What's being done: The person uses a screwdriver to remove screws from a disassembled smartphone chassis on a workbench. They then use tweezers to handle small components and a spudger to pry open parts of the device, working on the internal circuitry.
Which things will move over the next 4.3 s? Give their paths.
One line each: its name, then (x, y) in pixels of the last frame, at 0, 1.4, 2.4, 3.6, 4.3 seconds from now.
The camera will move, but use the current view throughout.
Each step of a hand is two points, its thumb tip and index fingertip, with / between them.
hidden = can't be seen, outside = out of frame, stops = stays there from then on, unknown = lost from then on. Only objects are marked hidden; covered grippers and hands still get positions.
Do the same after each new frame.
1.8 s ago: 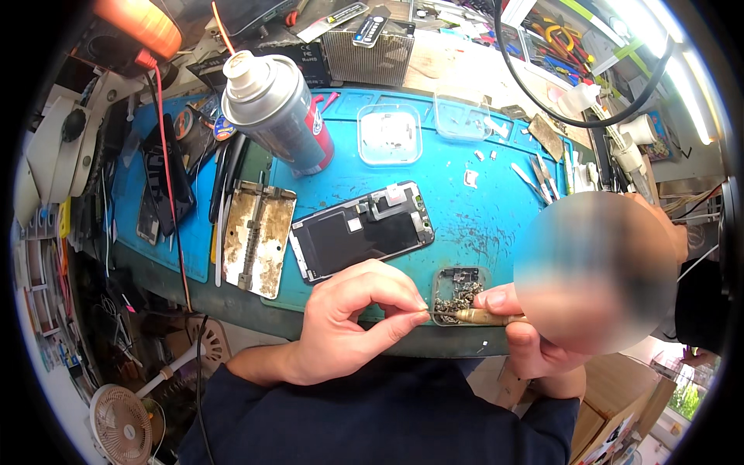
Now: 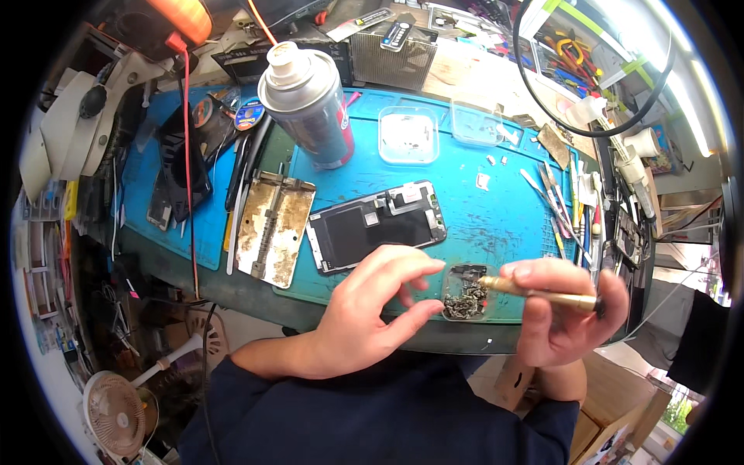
gold precision screwdriver: (537, 293) (492, 203) (489, 203) (483, 199) (483, 199)
left hand: (433, 312)/(439, 271) (428, 298)/(438, 233) stops
right hand: (526, 303)/(615, 251) (477, 213)/(507, 157) (472, 211)/(476, 168) (471, 206)/(469, 150) (472, 208)/(476, 139)

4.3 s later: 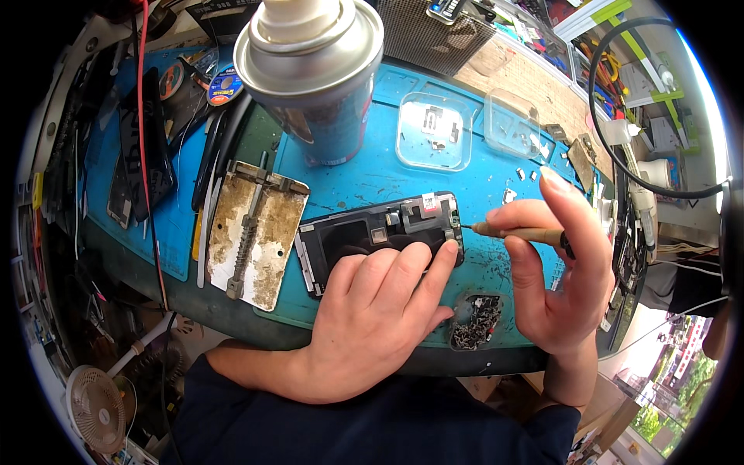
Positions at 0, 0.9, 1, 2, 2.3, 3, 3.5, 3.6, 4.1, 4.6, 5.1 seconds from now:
gold precision screwdriver: (523, 234) (523, 236) (520, 232) (551, 225) (541, 262) (520, 265) (578, 323) stops
long flat metal pry tool: hidden hidden hidden hidden hidden (552, 215) (552, 215) (552, 215) (552, 215) (586, 245) (593, 255)
left hand: (427, 316)/(454, 250) (428, 317)/(453, 252) (427, 317)/(453, 252) (427, 315)/(447, 252) (424, 290)/(431, 258) (423, 287)/(426, 284) (420, 291)/(425, 292) (417, 291)/(422, 292) (408, 295)/(415, 298) (415, 297)/(420, 298) (421, 302)/(428, 304)
right hand: (504, 238)/(537, 165) (507, 235)/(523, 169) (506, 234)/(518, 170) (535, 227)/(595, 135) (542, 256)/(594, 170) (522, 248)/(550, 180) (536, 273)/(556, 250) (573, 269)/(582, 263) (607, 285)/(608, 287) (606, 307)/(611, 310) (571, 318)/(574, 306)

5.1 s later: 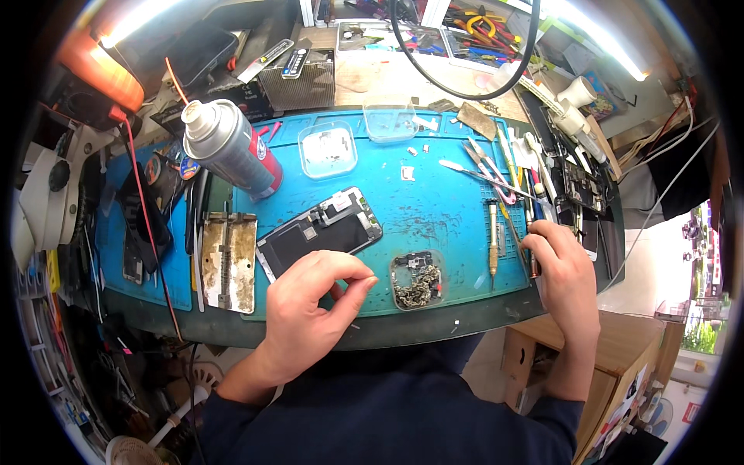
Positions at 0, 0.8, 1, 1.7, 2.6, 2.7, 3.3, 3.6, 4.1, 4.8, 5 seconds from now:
silver screwdriver with orange cap: (532, 238) (464, 258) (469, 254) (456, 248) (438, 189) (426, 189) (409, 188) (407, 189) (401, 191) (421, 213) (413, 225)
left hand: (364, 278)/(365, 276) (372, 280)/(374, 266) (378, 276)/(380, 264) (364, 271)/(365, 256) (378, 288)/(372, 231) (380, 292)/(373, 232) (391, 297)/(375, 239) (391, 297)/(377, 239) (390, 296)/(375, 240) (366, 272)/(346, 235) (359, 264)/(344, 248)
right hand: (538, 259)/(533, 246) (471, 275)/(516, 193) (469, 265)/(519, 206) (446, 258)/(491, 193) (426, 200)/(457, 122) (415, 197)/(436, 126) (402, 203)/(419, 132) (401, 204)/(419, 133) (405, 200)/(396, 145) (413, 222)/(467, 131) (408, 236)/(456, 143)

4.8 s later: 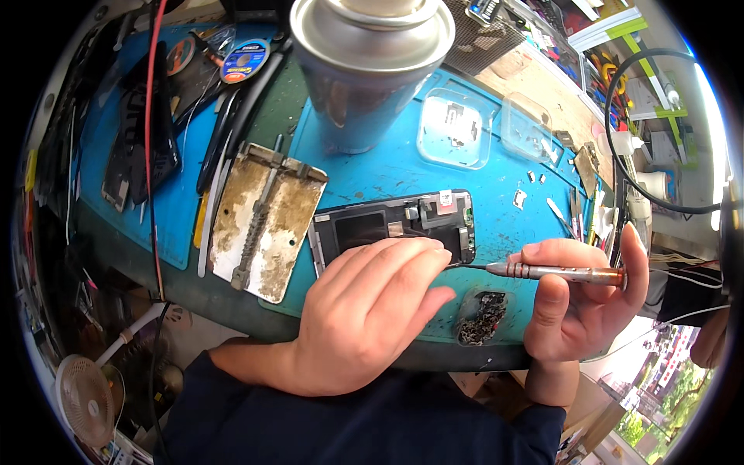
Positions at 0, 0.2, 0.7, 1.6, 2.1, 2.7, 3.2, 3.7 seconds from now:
silver screwdriver with orange cap: (546, 273) (537, 285) (536, 290) (538, 294) (535, 295) (548, 286) (541, 251) (539, 253)
left hand: (436, 291)/(445, 251) (432, 280)/(434, 264) (428, 276)/(435, 269) (429, 277)/(434, 271) (429, 278)/(434, 271) (433, 279)/(436, 265) (429, 309)/(464, 256) unknown
right hand: (536, 281)/(623, 220) (528, 295)/(615, 230) (518, 299)/(605, 240) (513, 303)/(605, 248) (511, 303)/(603, 251) (532, 293)/(620, 244) (522, 256)/(584, 212) (517, 259)/(579, 216)

